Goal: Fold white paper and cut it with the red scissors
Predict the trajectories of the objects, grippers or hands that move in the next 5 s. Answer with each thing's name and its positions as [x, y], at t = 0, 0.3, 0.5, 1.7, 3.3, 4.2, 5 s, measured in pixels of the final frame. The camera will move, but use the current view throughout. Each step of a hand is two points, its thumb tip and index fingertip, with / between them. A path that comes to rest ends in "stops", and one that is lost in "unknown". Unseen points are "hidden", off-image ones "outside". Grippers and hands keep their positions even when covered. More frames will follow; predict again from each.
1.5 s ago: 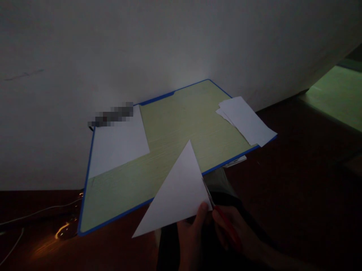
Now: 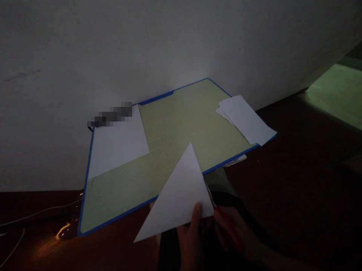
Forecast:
folded white paper triangle: [180, 199] [180, 199] [181, 200] [180, 202] [173, 201] hidden [176, 208]
left hand: [200, 204]/[199, 208] [201, 204]/[200, 210] [202, 204]/[200, 208] [204, 207]/[202, 213] [153, 219]/[156, 210] unknown
right hand: [213, 210]/[210, 230] [213, 208]/[217, 232] [214, 207]/[222, 236] [212, 208]/[212, 228] [219, 219]/[212, 232] [214, 216]/[207, 230] [209, 211]/[207, 228]

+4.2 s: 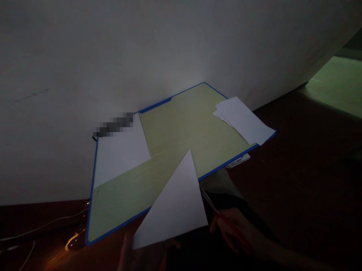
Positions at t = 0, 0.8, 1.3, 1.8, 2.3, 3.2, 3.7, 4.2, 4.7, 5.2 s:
folded white paper triangle: hidden [179, 213] [184, 220] [188, 224] [190, 226] [192, 224] [192, 224] [192, 225] [191, 225] [187, 225]
red-handled scissors: [223, 218] [220, 214] [220, 223] [222, 222] [223, 220] [221, 219] [221, 219] [220, 219] [220, 220] [220, 226]
right hand: [216, 219]/[211, 234] [211, 214]/[211, 231] [212, 227]/[223, 238] [216, 224]/[216, 222] [216, 222]/[215, 223] [213, 222]/[218, 235] [213, 222]/[220, 238] [213, 221]/[216, 237] [213, 222]/[218, 237] [210, 227]/[223, 243]

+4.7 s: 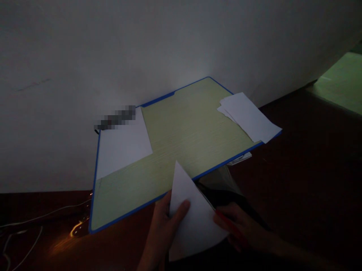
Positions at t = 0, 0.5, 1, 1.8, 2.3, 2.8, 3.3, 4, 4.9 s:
folded white paper triangle: [192, 219] [188, 219] [186, 219] [197, 227] [195, 227] [198, 230] stops
red-handled scissors: [220, 215] [220, 221] [228, 216] [224, 219] [225, 218] [222, 218] [221, 215] stops
left hand: [187, 201]/[184, 192] [184, 199]/[181, 193] [182, 200]/[178, 192] [187, 201]/[185, 191] [191, 201]/[189, 195] [193, 204]/[190, 192] [193, 200]/[192, 190] stops
right hand: [213, 217]/[217, 232] [210, 222]/[222, 237] [229, 228]/[221, 217] [220, 228]/[214, 215] [223, 225]/[215, 217] [219, 227]/[212, 217] [212, 220]/[210, 217] [212, 218]/[209, 216] [209, 218]/[212, 228]

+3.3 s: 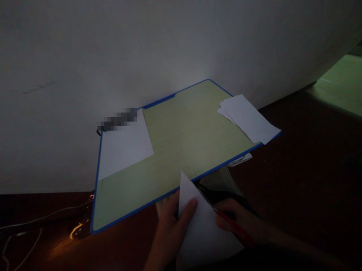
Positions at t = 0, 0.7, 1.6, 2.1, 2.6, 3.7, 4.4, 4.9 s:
folded white paper triangle: [202, 230] [202, 229] [202, 229] [199, 231] [192, 223] [206, 233] [203, 231] [203, 231]
left hand: [195, 200]/[194, 190] [193, 198]/[192, 190] [193, 198]/[192, 189] [190, 198]/[188, 191] [186, 197]/[184, 188] [201, 203]/[200, 196] [197, 196]/[204, 196] [197, 198]/[203, 203]
right hand: [213, 220]/[211, 217] [213, 217]/[210, 216] [210, 218]/[213, 228] [209, 223]/[224, 234] [219, 237]/[217, 221] [209, 218]/[213, 226] [208, 219]/[210, 223] [207, 221]/[212, 232]

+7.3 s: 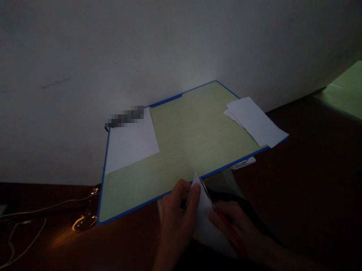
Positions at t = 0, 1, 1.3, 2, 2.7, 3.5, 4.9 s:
right hand: [208, 214]/[216, 233] [215, 225]/[210, 211] [211, 219]/[209, 218] [208, 216]/[211, 226] [208, 220]/[212, 225] [207, 215]/[209, 230] [206, 221]/[219, 231]

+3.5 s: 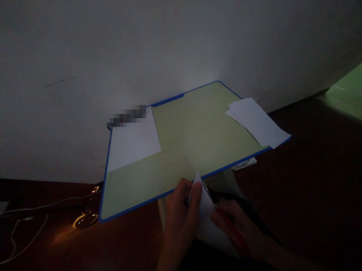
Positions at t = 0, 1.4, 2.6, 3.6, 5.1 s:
folded white paper triangle: [207, 221] [202, 217] [209, 214] [209, 218] [207, 218]
left hand: [200, 184]/[199, 198] [196, 185]/[195, 197] [206, 189]/[206, 203] [205, 188]/[204, 204] [203, 189]/[202, 205]
right hand: [209, 214]/[210, 229] [207, 220]/[220, 230] [211, 213]/[213, 222] [210, 210]/[213, 222] [207, 212]/[212, 225]

